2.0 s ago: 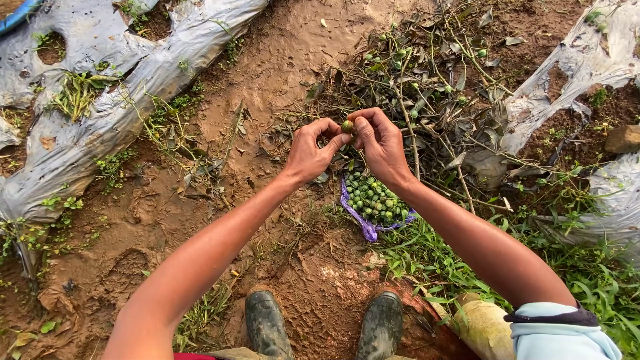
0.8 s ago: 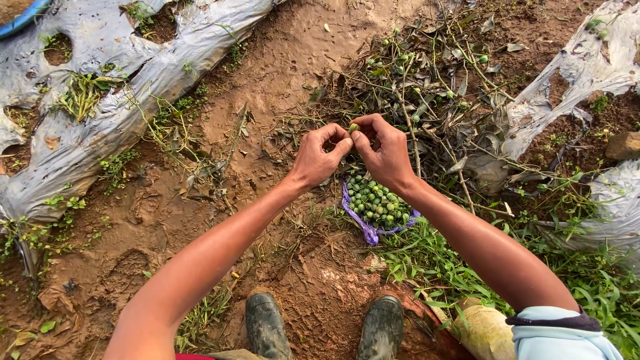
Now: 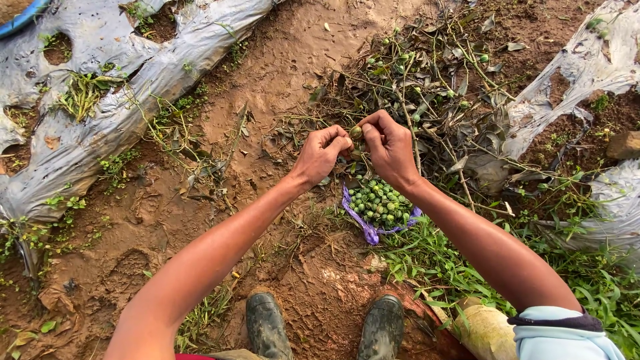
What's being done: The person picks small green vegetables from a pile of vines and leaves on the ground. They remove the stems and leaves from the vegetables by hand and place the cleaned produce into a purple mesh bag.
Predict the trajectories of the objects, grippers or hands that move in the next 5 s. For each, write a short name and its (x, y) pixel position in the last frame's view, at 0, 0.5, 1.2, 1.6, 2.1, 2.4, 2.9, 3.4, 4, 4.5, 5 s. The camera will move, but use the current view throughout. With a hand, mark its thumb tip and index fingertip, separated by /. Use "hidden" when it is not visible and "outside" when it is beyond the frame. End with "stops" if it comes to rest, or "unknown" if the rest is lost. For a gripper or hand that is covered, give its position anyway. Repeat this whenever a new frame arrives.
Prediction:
small round green vegetable: (356, 132) (356, 135) (353, 126) (351, 125) (347, 121) (348, 124) (356, 132) (359, 134) stops
left hand: (351, 141)/(354, 150) (349, 141)/(353, 151) (347, 136)/(347, 141) stops
right hand: (369, 126)/(362, 129) (368, 128)/(359, 133) (357, 134)/(372, 94) (348, 136)/(348, 128) (358, 129)/(365, 124) (348, 135)/(357, 115) (351, 140)/(355, 126) (354, 138)/(357, 130) (352, 139)/(355, 131) (353, 137)/(364, 127) (352, 139)/(353, 132)

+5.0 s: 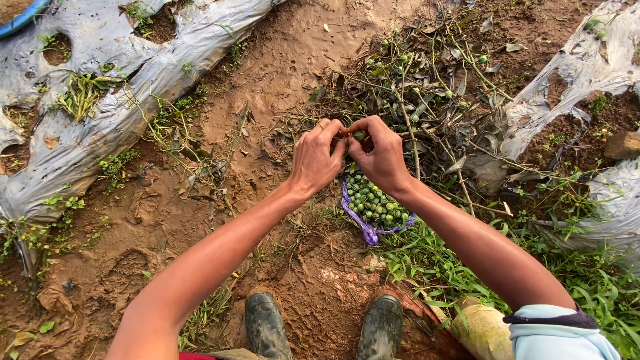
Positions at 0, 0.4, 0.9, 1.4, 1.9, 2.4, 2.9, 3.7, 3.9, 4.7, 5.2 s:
small round green vegetable: (359, 135) (360, 137) (364, 135) (367, 124) (368, 149) hidden hidden hidden hidden hidden hidden
small yellowish-green vegetable: hidden hidden hidden hidden (342, 138) (351, 144) (354, 136) (357, 121) (355, 123) (354, 126) (348, 131)
left hand: (344, 142)/(344, 139) (343, 141)/(346, 142) (345, 138)/(349, 139) (338, 125)/(340, 128) (334, 132)/(334, 134) (343, 141)/(342, 140) (347, 136)/(345, 133) (352, 126)/(349, 126) (351, 124)/(347, 124) (348, 133)/(349, 130) (341, 128)/(342, 127)
right hand: (351, 138)/(352, 131) (354, 140)/(353, 135) (358, 136)/(358, 133) (358, 126)/(360, 121) (361, 157)/(369, 149) (383, 209)/(386, 201) (372, 192)/(375, 182) (367, 117)/(358, 112) (368, 116)/(359, 112) (349, 130)/(354, 111) (346, 132)/(352, 129)

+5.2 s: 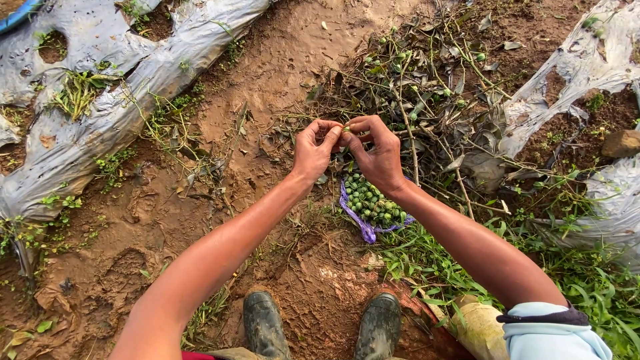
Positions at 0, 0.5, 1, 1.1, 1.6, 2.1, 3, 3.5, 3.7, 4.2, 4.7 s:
small yellowish-green vegetable: (346, 130) (343, 130) (347, 130) (351, 133) (356, 132) (353, 133) (355, 144) hidden hidden hidden hidden
left hand: (339, 126)/(340, 126) (336, 125)/(337, 125) (336, 128)/(337, 128) (339, 130)/(341, 131) (345, 133)/(345, 132) (346, 138)/(345, 137) (337, 149)/(338, 147) (327, 142)/(328, 141) (318, 138)/(319, 137) (314, 139)/(314, 137) (300, 152)/(302, 148)
right hand: (344, 131)/(350, 127) (346, 134)/(347, 126) (341, 140)/(348, 124) (344, 139)/(345, 128) (349, 138)/(353, 123) (350, 140)/(348, 128) (356, 151)/(349, 140) (382, 203)/(380, 196) (382, 203)/(381, 197) (377, 201)/(379, 196) (361, 184)/(364, 180)

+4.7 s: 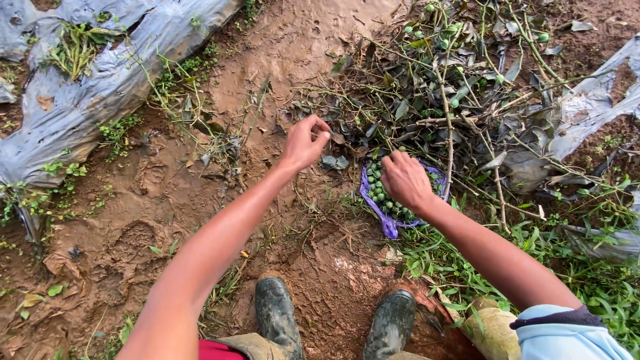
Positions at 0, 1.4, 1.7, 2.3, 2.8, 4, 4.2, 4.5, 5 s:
long woody branch: (444, 100) (463, 72) (454, 68) (471, 61) (454, 87) (467, 104) stops
left hand: (326, 137)/(328, 133) (312, 104)/(306, 83) (370, 96)/(364, 81) (384, 150)/(376, 133) (350, 141)/(353, 140) (334, 134)/(335, 133) (333, 137)/(335, 136) (338, 142)/(338, 140) (334, 144)/(328, 128)
right hand: (386, 174)/(389, 170) (460, 135)/(460, 135) (437, 138)/(437, 140) (460, 131)/(462, 131) (468, 141)/(476, 137) (415, 152)/(414, 149) (400, 159)/(404, 152) (399, 167)/(402, 162) (406, 187)/(405, 182)

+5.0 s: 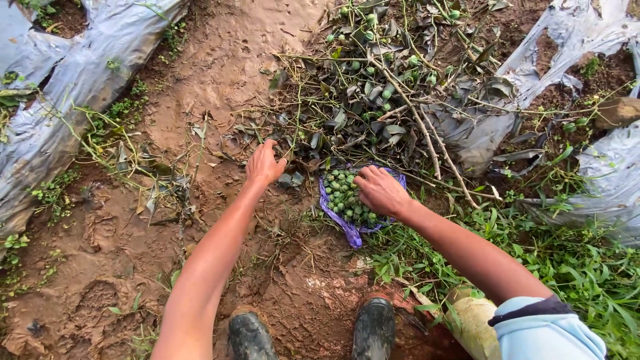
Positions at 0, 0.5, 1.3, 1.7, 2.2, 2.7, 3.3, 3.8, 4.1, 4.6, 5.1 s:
thin vine sprig with green vegetables: (540, 111) (540, 111) (540, 111) (540, 111) (540, 111) (540, 111) (540, 111) (540, 112) (540, 110) (534, 94) (539, 82)
left hand: (284, 162)/(275, 147) (302, 192)/(303, 185) (321, 186)/(315, 180) (361, 217)/(360, 209) (361, 218)/(360, 205) (354, 206)/(355, 192) (351, 192)/(351, 179) (364, 184)/(366, 171) (361, 183)/(363, 170) (350, 168)/(352, 154) (309, 143)/(314, 130)
right hand: (363, 193)/(362, 187) (376, 172)/(374, 166) (391, 154)/(386, 149) (397, 150)/(394, 145) (398, 154)/(397, 147) (427, 123)/(431, 118) (452, 89)/(457, 78) (486, 102)/(490, 103) (473, 98)/(475, 107) (475, 84)/(471, 93) (487, 84)/(485, 92)

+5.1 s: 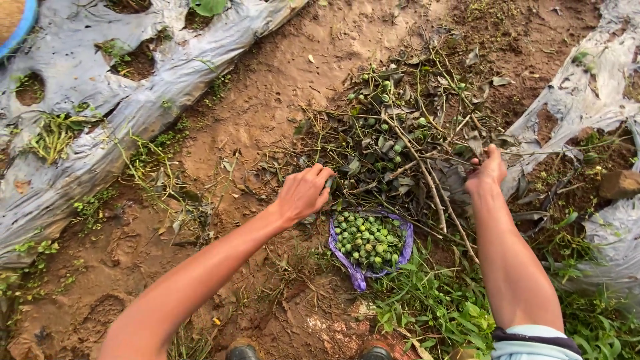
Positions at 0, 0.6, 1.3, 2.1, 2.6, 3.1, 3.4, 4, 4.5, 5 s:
long woody branch: (408, 145) (441, 145) (429, 154) (422, 152) (394, 167) (399, 189) stops
thin vine sprig with green vegetables: (540, 152) (521, 48) (480, 50) (470, 62) (157, 44) (257, 154) (271, 195) (284, 217) (289, 226) (294, 227)
small dark green vegetable: hidden hidden hidden hidden hidden (283, 130) (300, 174) (311, 205) (324, 204) (329, 199)
left hand: (324, 187)/(330, 176) (287, 193)/(289, 179) (416, 205)/(451, 188) (420, 199)/(459, 176) (133, 43)/(174, 12) (259, 145)/(284, 149) (268, 169)/(288, 179) (286, 197)/(302, 196) (282, 221)/(311, 200) (315, 210)/(318, 205)
right hand: (492, 149)/(491, 155) (507, 86)/(508, 95) (453, 101)/(459, 114) (475, 79)/(479, 85) (290, 85)/(296, 95) (268, 202)/(268, 203) (312, 184)/(308, 170) (311, 216)/(314, 199) (321, 211)/(320, 196) (330, 206)/(324, 197)

